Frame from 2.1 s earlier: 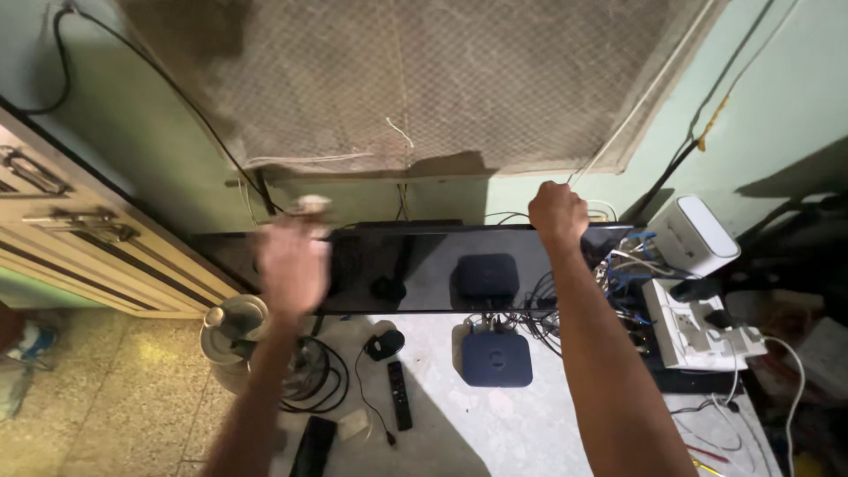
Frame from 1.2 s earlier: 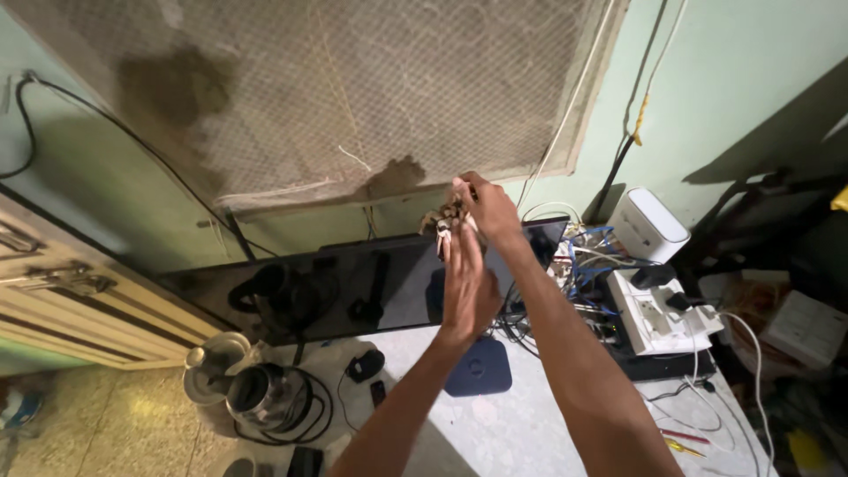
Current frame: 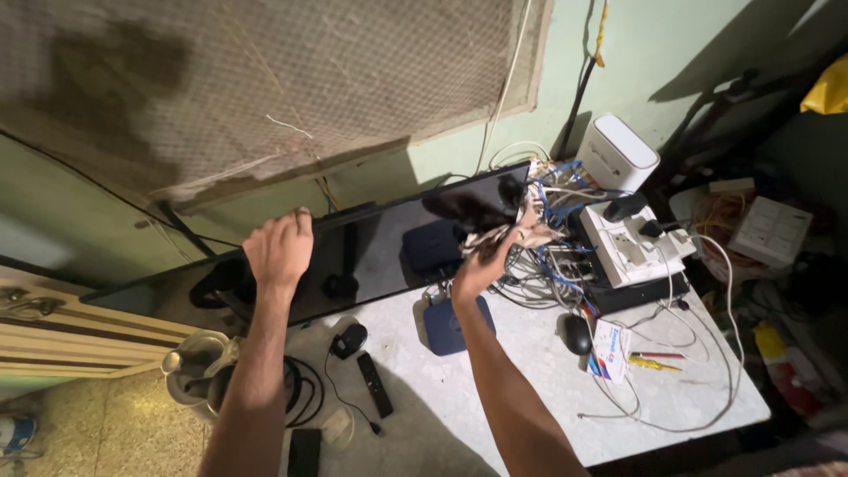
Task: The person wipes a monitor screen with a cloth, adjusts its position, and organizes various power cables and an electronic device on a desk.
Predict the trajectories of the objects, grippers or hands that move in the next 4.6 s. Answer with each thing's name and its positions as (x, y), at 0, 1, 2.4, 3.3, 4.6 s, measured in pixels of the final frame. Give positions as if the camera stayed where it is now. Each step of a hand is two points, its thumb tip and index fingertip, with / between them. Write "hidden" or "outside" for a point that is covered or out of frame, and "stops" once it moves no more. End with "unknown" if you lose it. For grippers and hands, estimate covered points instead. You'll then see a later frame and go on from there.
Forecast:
beige patterned cloth: (510, 233) (520, 196) (520, 192) (352, 250) (159, 338)
left hand: (299, 209)/(295, 229) (302, 211)/(297, 230) (303, 212)/(297, 235) (321, 249)/(309, 232) (201, 310)/(182, 314)
right hand: (482, 243)/(515, 222) (502, 206)/(513, 193) (518, 194)/(526, 189) (349, 250)/(347, 236) (359, 236)/(375, 234)

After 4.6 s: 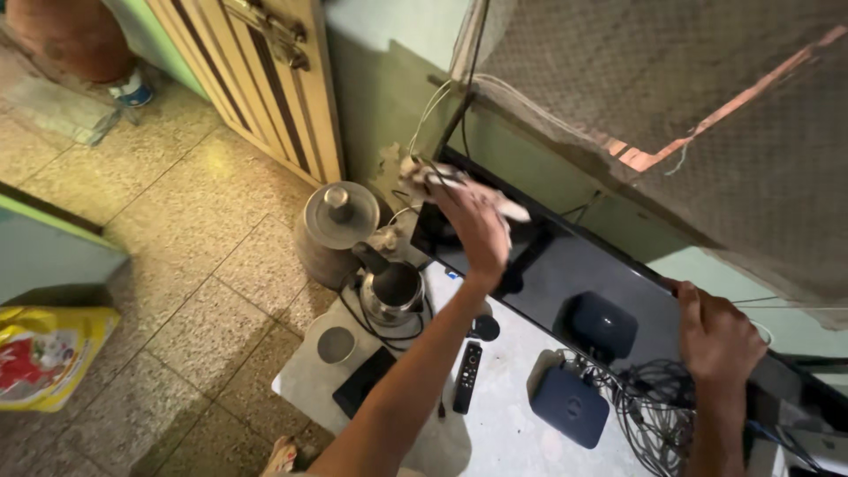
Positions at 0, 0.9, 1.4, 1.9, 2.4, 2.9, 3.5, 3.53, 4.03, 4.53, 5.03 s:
beige patterned cloth: (448, 186) (445, 232) (500, 300) (544, 332) (430, 251) (449, 219) (689, 343) (704, 352) (642, 380) (586, 336) (485, 284)
left hand: (501, 202)/(480, 187) (463, 239)/(449, 241) (504, 306)/(513, 305) (541, 318)/(550, 324) (430, 243)/(443, 248) (444, 207)/(434, 200) (672, 361)/(693, 356) (685, 370)/(710, 367) (625, 382)/(644, 382) (566, 345)/(586, 337) (470, 292)/(480, 287)
right hand: (692, 291)/(688, 295) (697, 298)/(689, 297) (704, 301)/(698, 305) (716, 290)/(701, 290) (711, 289)/(699, 289) (720, 288)/(711, 290) outside outside outside outside outside/(841, 374)

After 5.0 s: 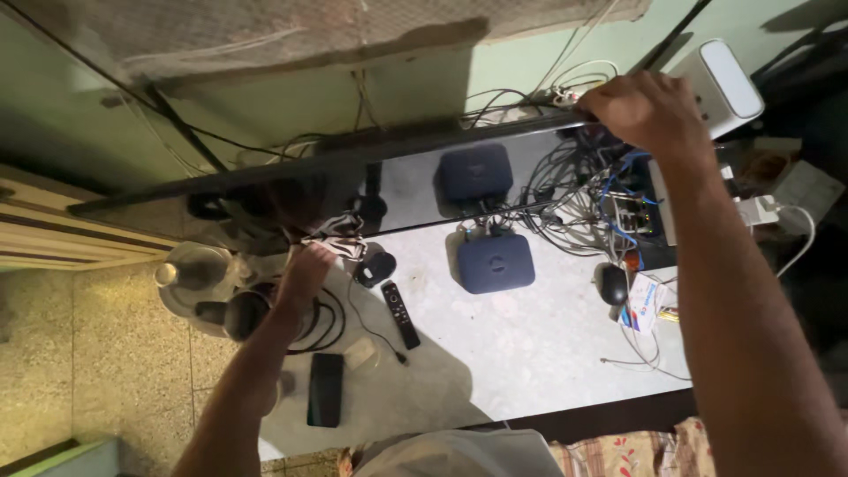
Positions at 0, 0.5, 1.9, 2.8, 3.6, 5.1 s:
beige patterned cloth: (334, 245) (367, 244) (440, 228) (483, 213) (503, 216) (388, 236)
left hand: (328, 264)/(332, 252) (367, 265)/(377, 248) (453, 248)/(456, 229) (489, 241)/(487, 232) (522, 237)/(520, 232) (377, 234)/(372, 239)
right hand: (613, 112)/(587, 98) (593, 116)/(598, 101) (613, 90)/(616, 97) (620, 86)/(624, 96) (614, 93)/(618, 102) (594, 102)/(592, 94)

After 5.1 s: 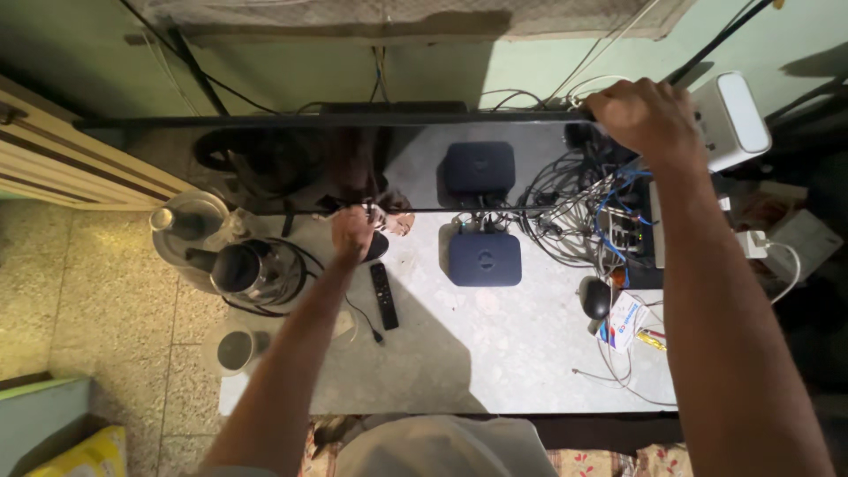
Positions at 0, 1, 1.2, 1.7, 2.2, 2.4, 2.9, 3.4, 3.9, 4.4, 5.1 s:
beige patterned cloth: (382, 220) (477, 257) (477, 251) (478, 256) (483, 251) (489, 253) (496, 252) (488, 254) (491, 250) (493, 253) (456, 246)
left hand: (371, 217)/(365, 221) (482, 228)/(479, 225) (482, 219)/(477, 223) (482, 225)/(479, 220) (477, 217)/(472, 219) (481, 218)/(477, 218) (488, 222)/(477, 218) (468, 225)/(470, 221) (471, 224)/(472, 221) (477, 217)/(476, 226) (459, 217)/(463, 222)
right hand: (598, 112)/(597, 105) (601, 112)/(598, 111) (605, 108)/(607, 120) (609, 113)/(600, 112) (602, 109)/(607, 116) (608, 110)/(618, 131) (596, 117)/(602, 126) (602, 113)/(601, 119) (601, 114)/(608, 120) (596, 110)/(602, 113) (605, 111)/(610, 123)

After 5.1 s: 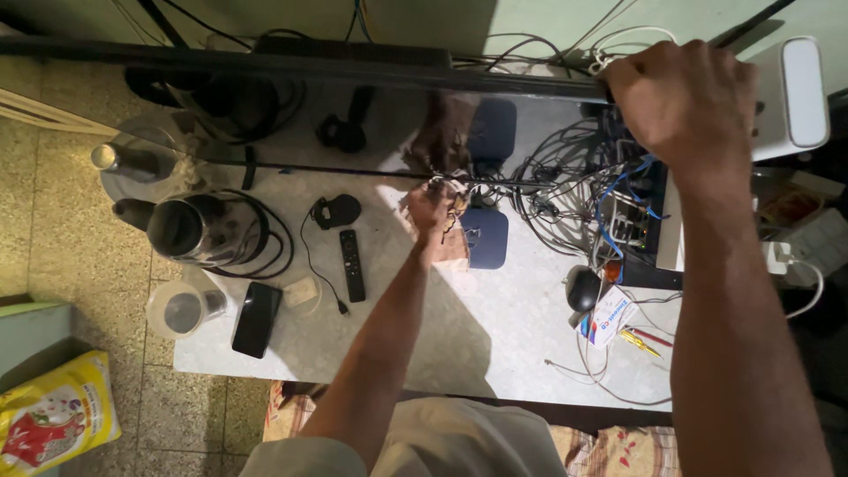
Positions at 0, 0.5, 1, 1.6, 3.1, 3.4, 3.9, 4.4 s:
beige patterned cloth: (437, 219) (462, 217) (382, 212) (465, 205) (345, 208) (164, 172) (137, 91) (111, 128)
left hand: (443, 185)/(447, 191) (465, 183)/(464, 186) (371, 176)/(373, 178) (471, 183)/(468, 189) (302, 187)/(329, 185) (95, 187)/(108, 144) (206, 56)/(188, 33) (16, 71)/(82, 102)
right hand: (635, 77)/(639, 95) (625, 78)/(633, 87) (637, 58)/(648, 93) (639, 66)/(646, 100) (638, 47)/(639, 71) (634, 48)/(643, 36) (629, 48)/(645, 33) (633, 58)/(643, 43)

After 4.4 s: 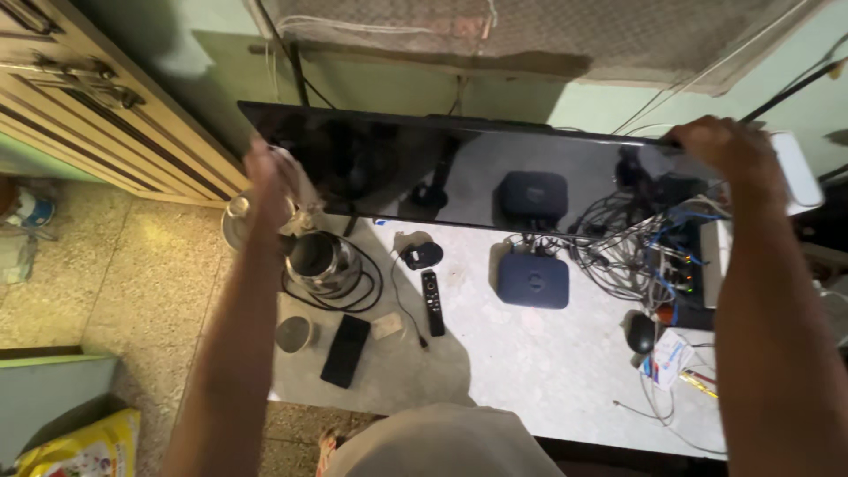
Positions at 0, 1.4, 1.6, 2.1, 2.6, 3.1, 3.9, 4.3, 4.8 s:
beige patterned cloth: (292, 179) (532, 154) (607, 158) (669, 177) (738, 184) (754, 170) (531, 160) (623, 160) (528, 157)
left hand: (252, 137)/(279, 160) (483, 144)/(471, 104) (422, 138)/(418, 105) (401, 188)/(405, 156) (371, 368)/(347, 343) (365, 350)/(340, 328) (376, 371)/(367, 351) (396, 374)/(399, 363) (389, 380)/(392, 374)
right hand: (675, 141)/(679, 134) (569, 150)/(566, 109) (656, 159)/(656, 119) (681, 195)/(680, 184) (765, 169)/(749, 159) (799, 145)/(785, 134) (585, 154)/(604, 162) (626, 139)/(641, 135) (541, 150)/(554, 142)

